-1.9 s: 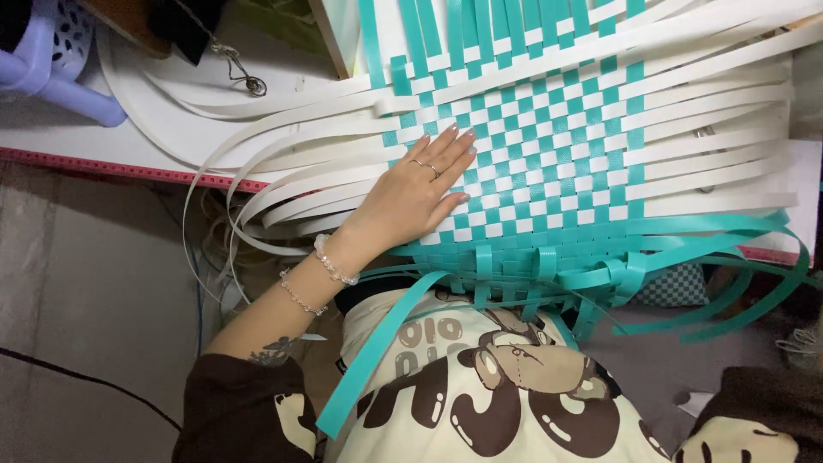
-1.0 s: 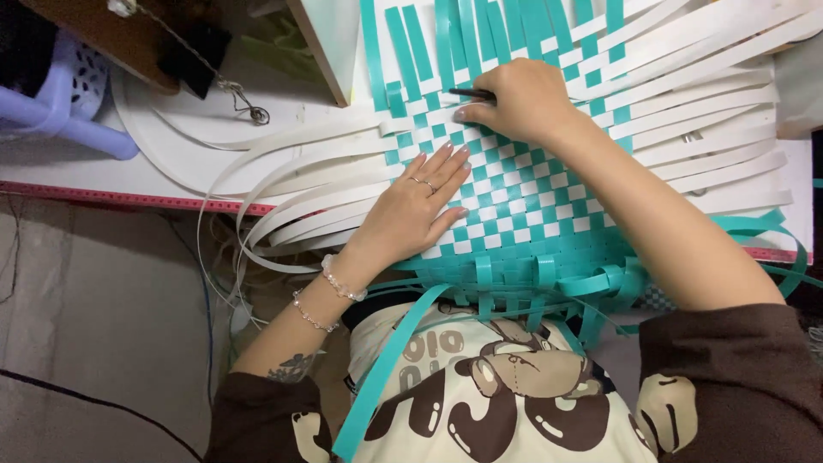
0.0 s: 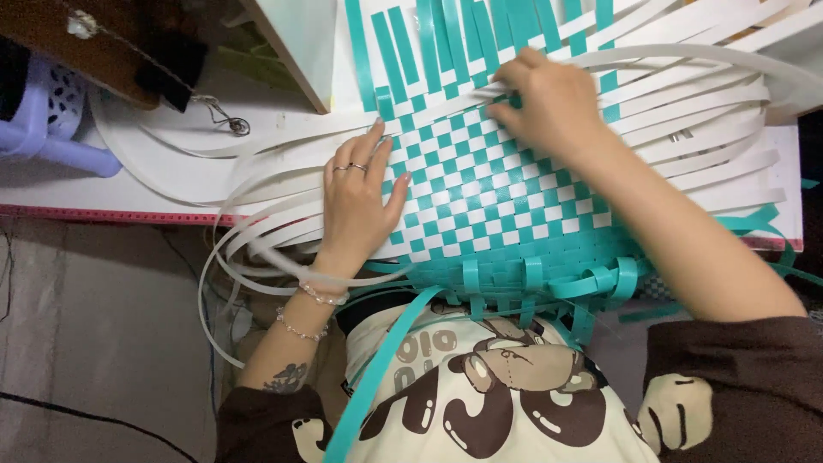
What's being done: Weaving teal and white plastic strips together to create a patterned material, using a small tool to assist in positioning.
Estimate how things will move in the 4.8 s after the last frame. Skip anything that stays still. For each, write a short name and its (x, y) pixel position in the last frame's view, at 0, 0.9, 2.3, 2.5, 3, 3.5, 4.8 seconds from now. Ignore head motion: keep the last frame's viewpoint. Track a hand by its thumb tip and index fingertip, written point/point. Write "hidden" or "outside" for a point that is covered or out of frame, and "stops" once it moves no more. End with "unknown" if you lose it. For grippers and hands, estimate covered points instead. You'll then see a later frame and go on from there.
black tweezers: (495, 91) outside (538, 31) (533, 44) (469, 84) (441, 105) (690, 159)
long white plastic strip: (604, 57) (621, 120) (441, 9) (412, 10) (457, 11) (440, 9) (605, 33)
left hand: (405, 174)/(393, 143) (403, 174)/(390, 146) (403, 174)/(388, 148) (402, 173)/(378, 140) (401, 172)/(373, 136) (401, 172)/(375, 139) (408, 176)/(391, 133)
right hand: (488, 109)/(499, 81) outside/(782, 187) (496, 41)/(484, 61) (486, 44)/(482, 63) (434, 102)/(438, 105) (420, 105)/(429, 111) (672, 168)/(673, 149)

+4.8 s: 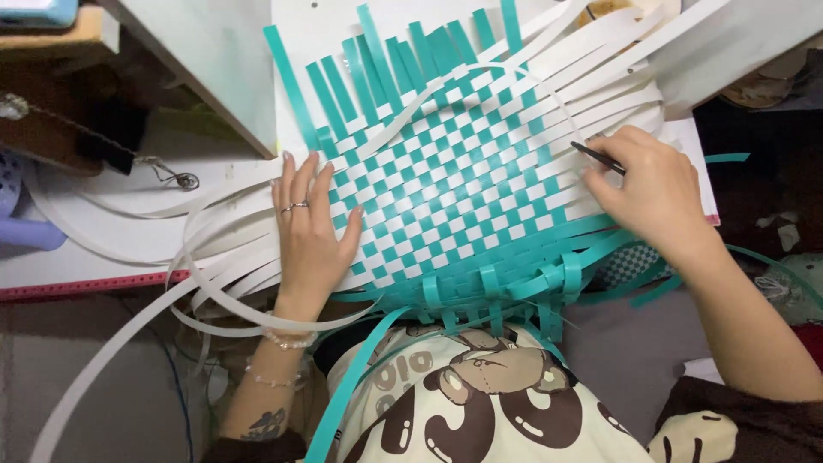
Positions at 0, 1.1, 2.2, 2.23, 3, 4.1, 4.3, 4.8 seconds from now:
black tweezers: (602, 158) (525, 67) (499, 59) (498, 58) (495, 58) (520, 71) (521, 71) (540, 77)
long white plastic strip: (495, 66) (513, 98) (490, 103) (490, 102) (498, 98) (501, 77) (503, 76) (512, 81)
left hand: (356, 205)/(333, 168) (500, 133)/(484, 102) (503, 135)/(440, 68) (503, 134)/(438, 63) (503, 135)/(485, 66) (504, 137)/(489, 60) (505, 137)/(497, 65) (519, 151)/(501, 69)
right hand: (589, 168)/(587, 151) (526, 71)/(536, 73) (483, 98)/(479, 49) (484, 97)/(478, 48) (485, 89)/(486, 63) (511, 83)/(525, 91) (510, 81)/(519, 87) (529, 89)/(528, 59)

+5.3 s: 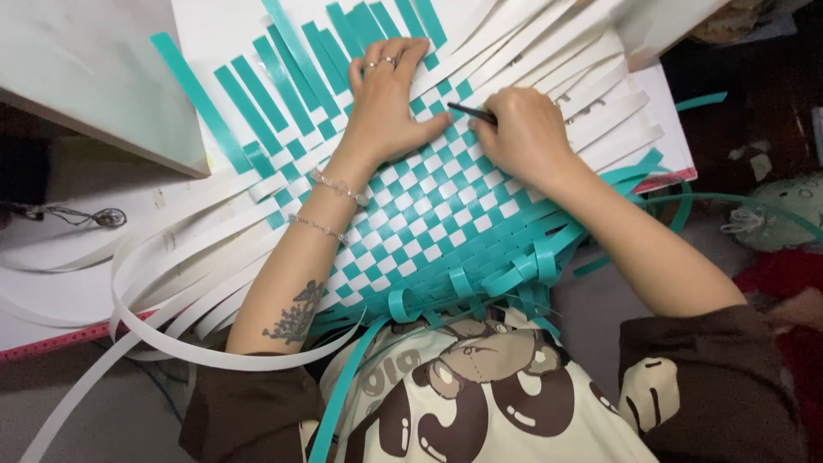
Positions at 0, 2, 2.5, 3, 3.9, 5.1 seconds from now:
black tweezers: (478, 114) (489, 100) (466, 59) (460, 60) (458, 42) (447, 40)
long white plastic strip: (444, 71) (440, 66) (428, 70) (419, 80) (403, 69) (394, 66)
left hand: (452, 116)/(430, 45) (419, 75)/(433, 51) (411, 56)/(439, 57) (408, 62)/(441, 53) (389, 41)/(429, 46) (385, 31)/(412, 32)
right hand: (476, 120)/(495, 134) (446, 90)/(470, 115) (427, 49)/(447, 74) (423, 63)/(444, 79) (422, 33)/(432, 56) (412, 33)/(428, 58)

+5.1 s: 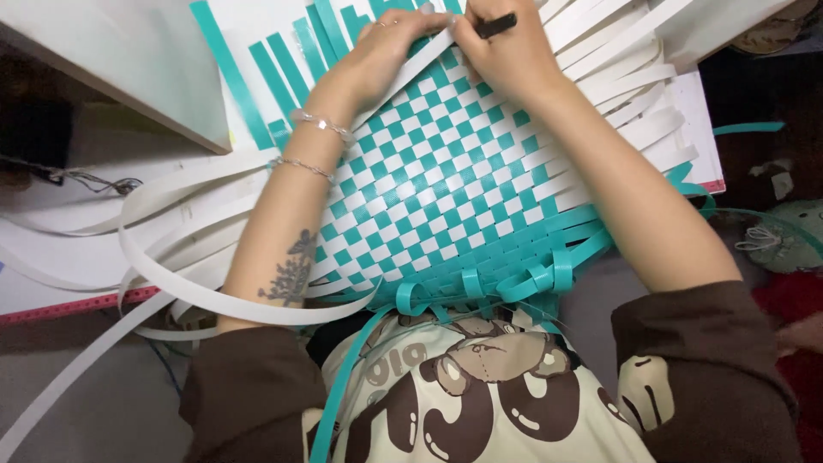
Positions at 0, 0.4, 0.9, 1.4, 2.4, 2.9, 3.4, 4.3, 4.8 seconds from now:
black tweezers: (490, 28) (473, 26) (464, 18) (420, 63) (376, 103) (370, 105) (352, 108) (527, 64) (519, 61)
long white plastic strip: (431, 51) (410, 57) (408, 62) (372, 90) (438, 61) (432, 77) (428, 79) (496, 57) (497, 67)
left hand: (428, 15)/(453, 15) outside/(371, 35) outside/(429, 33) outside (411, 39)/(435, 35) unknown
right hand: (454, 16)/(468, 46) (436, 11)/(453, 65) (427, 23)/(436, 40) (380, 52)/(399, 71) (328, 94)/(361, 113) (323, 91)/(354, 105) (309, 93)/(341, 111) (520, 71)/(510, 54) (507, 70)/(499, 64)

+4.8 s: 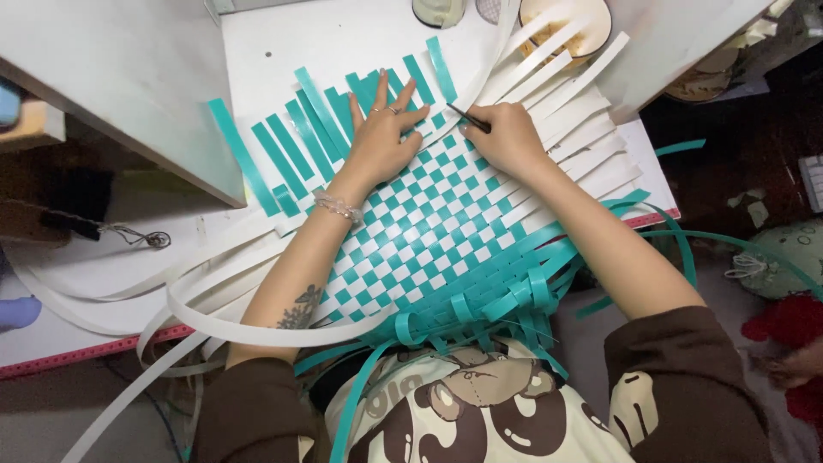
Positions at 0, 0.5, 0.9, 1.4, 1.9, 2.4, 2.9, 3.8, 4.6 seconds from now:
black tweezers: (473, 120) (462, 123) (460, 126) (483, 132) (445, 156) (522, 111) (517, 103) (459, 117) (464, 104)
long white plastic strip: (457, 126) (448, 119) (449, 112) (449, 121) (441, 133) (425, 81) (414, 76) stops
long white plastic strip: hidden hidden hidden hidden (481, 92) (481, 92) (488, 93) (472, 72) (491, 63)
left hand: (419, 133)/(433, 111) (412, 132)/(430, 97) (413, 129)/(443, 101) (419, 126)/(444, 109) (444, 137)/(443, 105) (411, 112)/(424, 92) (400, 123)/(407, 116) (398, 119)/(405, 120) (397, 120)/(403, 121)
right hand: (464, 128)/(458, 124) (457, 134)/(455, 127) (450, 138)/(461, 148) (481, 137)/(474, 141) (443, 165)/(434, 172) (500, 112)/(491, 103) (496, 88)/(495, 89) (478, 144)/(458, 142) (438, 120)/(460, 119)

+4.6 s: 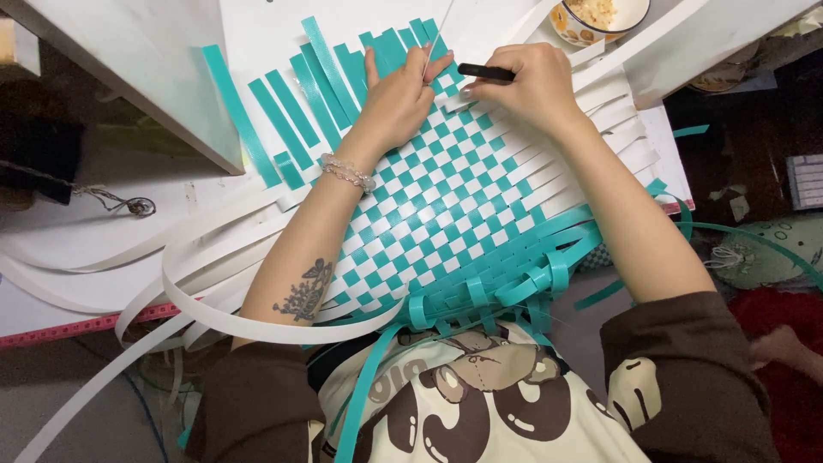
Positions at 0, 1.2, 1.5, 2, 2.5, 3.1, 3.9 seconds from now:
black tweezers: (491, 73) (466, 75) (469, 73) (450, 106) (417, 141) (472, 107) (539, 67)
long white plastic strip: (438, 36) (438, 39) (436, 39) (439, 33) (436, 37) (444, 28) (445, 21)
long white plastic strip: (527, 28) (530, 27) (540, 31) (518, 39) (503, 54) (511, 49) (489, 75)
right hand: (461, 89)/(485, 89) (453, 93)/(472, 90) (463, 93)/(470, 91) (423, 130)/(440, 100) (434, 122)/(436, 132) (454, 117)/(432, 105) (501, 61)/(500, 51)

